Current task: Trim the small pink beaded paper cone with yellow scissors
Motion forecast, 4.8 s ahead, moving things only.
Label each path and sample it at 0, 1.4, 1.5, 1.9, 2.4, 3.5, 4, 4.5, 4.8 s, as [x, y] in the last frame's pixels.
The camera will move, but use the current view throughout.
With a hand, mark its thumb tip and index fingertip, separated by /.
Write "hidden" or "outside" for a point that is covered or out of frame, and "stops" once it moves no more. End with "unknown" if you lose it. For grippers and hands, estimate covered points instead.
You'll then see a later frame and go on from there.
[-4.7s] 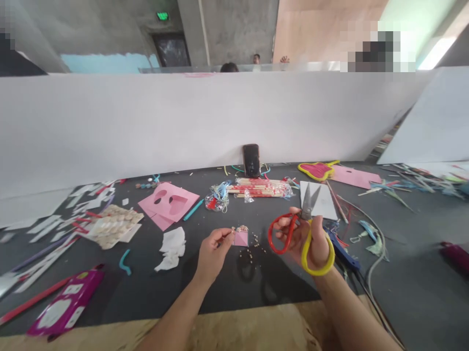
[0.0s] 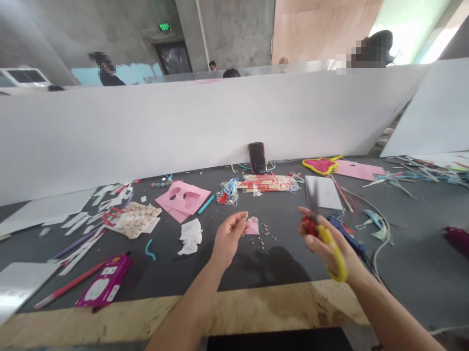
scissors with red and yellow handles: [321, 234] [273, 243] stops
left hand: [246, 218]/[248, 215] [249, 227]/[251, 235] [249, 227]/[251, 234] [249, 229]/[251, 233] [248, 229]/[250, 235] [249, 229]/[251, 240] [249, 230]/[251, 235] [248, 230]/[250, 234] [248, 230]/[251, 239]
right hand: [304, 234]/[301, 209] [267, 248]/[263, 227] [266, 248]/[264, 228] [266, 249]/[263, 228] [265, 247]/[264, 228] [264, 250]/[262, 230] [264, 247]/[264, 231] [262, 250]/[264, 229] [265, 248]/[264, 233]

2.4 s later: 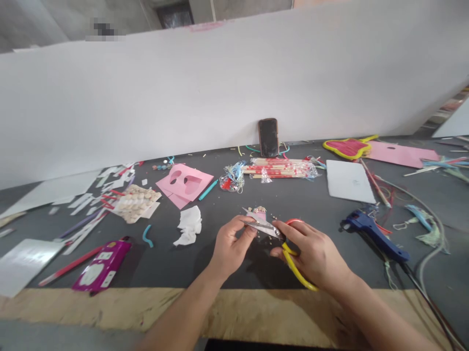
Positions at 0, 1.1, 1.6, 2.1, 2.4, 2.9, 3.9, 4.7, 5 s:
left hand: [254, 225]/[257, 231] [255, 225]/[257, 238] [256, 227]/[257, 232] [254, 225]/[257, 231] [254, 226]/[257, 236] [255, 226]/[256, 230] [254, 227]/[256, 243] stops

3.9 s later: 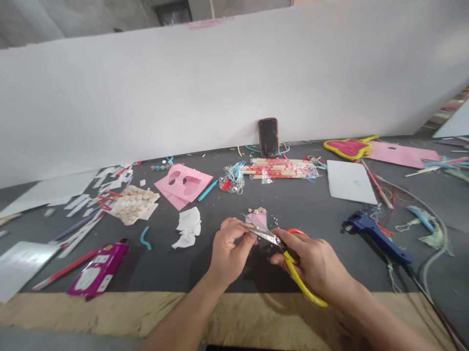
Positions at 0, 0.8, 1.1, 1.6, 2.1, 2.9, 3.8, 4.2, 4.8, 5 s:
left hand: [254, 230]/[257, 246] [256, 230]/[259, 244] [256, 231]/[259, 246] [257, 229]/[259, 236] [256, 229]/[258, 243] [255, 227]/[260, 241] [256, 228]/[259, 240] [257, 231]/[258, 245] [257, 229]/[260, 238] [257, 230]/[260, 241]

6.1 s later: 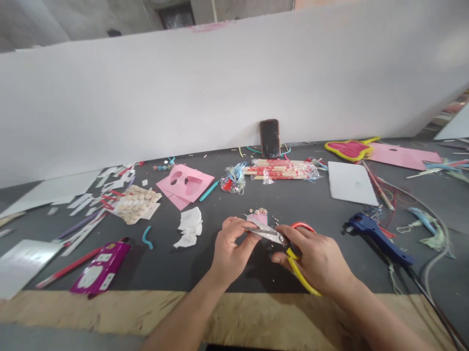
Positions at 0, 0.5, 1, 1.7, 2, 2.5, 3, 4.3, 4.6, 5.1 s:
left hand: [259, 231]/[260, 233] [258, 230]/[262, 243] [258, 231]/[260, 234] [260, 230]/[262, 239] [259, 232]/[264, 243] [259, 232]/[264, 244] [260, 231]/[263, 244] [257, 230]/[262, 246] [258, 229]/[263, 244] [259, 231]/[262, 237]
right hand: [273, 254]/[277, 229] [276, 253]/[277, 234] [271, 256]/[276, 229] [274, 252]/[276, 231] [270, 262]/[275, 230] [276, 251]/[278, 237] [270, 268]/[276, 231] [272, 258]/[276, 232] [274, 252]/[278, 235] [274, 251]/[278, 233]

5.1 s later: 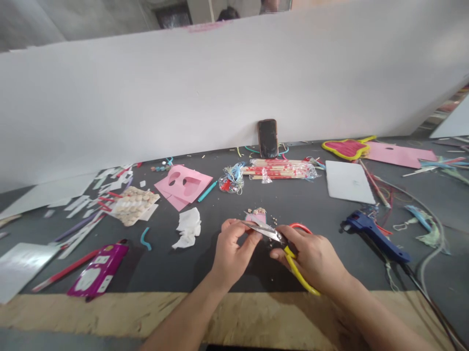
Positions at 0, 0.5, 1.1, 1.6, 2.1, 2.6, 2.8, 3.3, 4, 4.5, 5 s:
scissors with red and yellow handles: [285, 247] [284, 250] [284, 248] [333, 216] [348, 216] [348, 216] [346, 213] [340, 218] [383, 279] [322, 268] [285, 260]
left hand: [257, 231]/[261, 236] [258, 232]/[259, 248] [257, 232]/[259, 249] [256, 228]/[258, 231] [275, 195]/[274, 197] [278, 184]/[275, 178] [278, 187]/[278, 187] [272, 221]/[277, 222] [263, 279]/[272, 286] [260, 230]/[265, 226] [254, 237]/[259, 236]
right hand: [272, 250]/[276, 233] [269, 260]/[273, 235] [272, 252]/[277, 237] [312, 208]/[315, 198] [336, 201]/[326, 198] [337, 201]/[325, 199] [334, 200]/[324, 199] [328, 202]/[317, 200] [359, 274]/[364, 248] [314, 279]/[317, 252] [276, 260]/[279, 235]

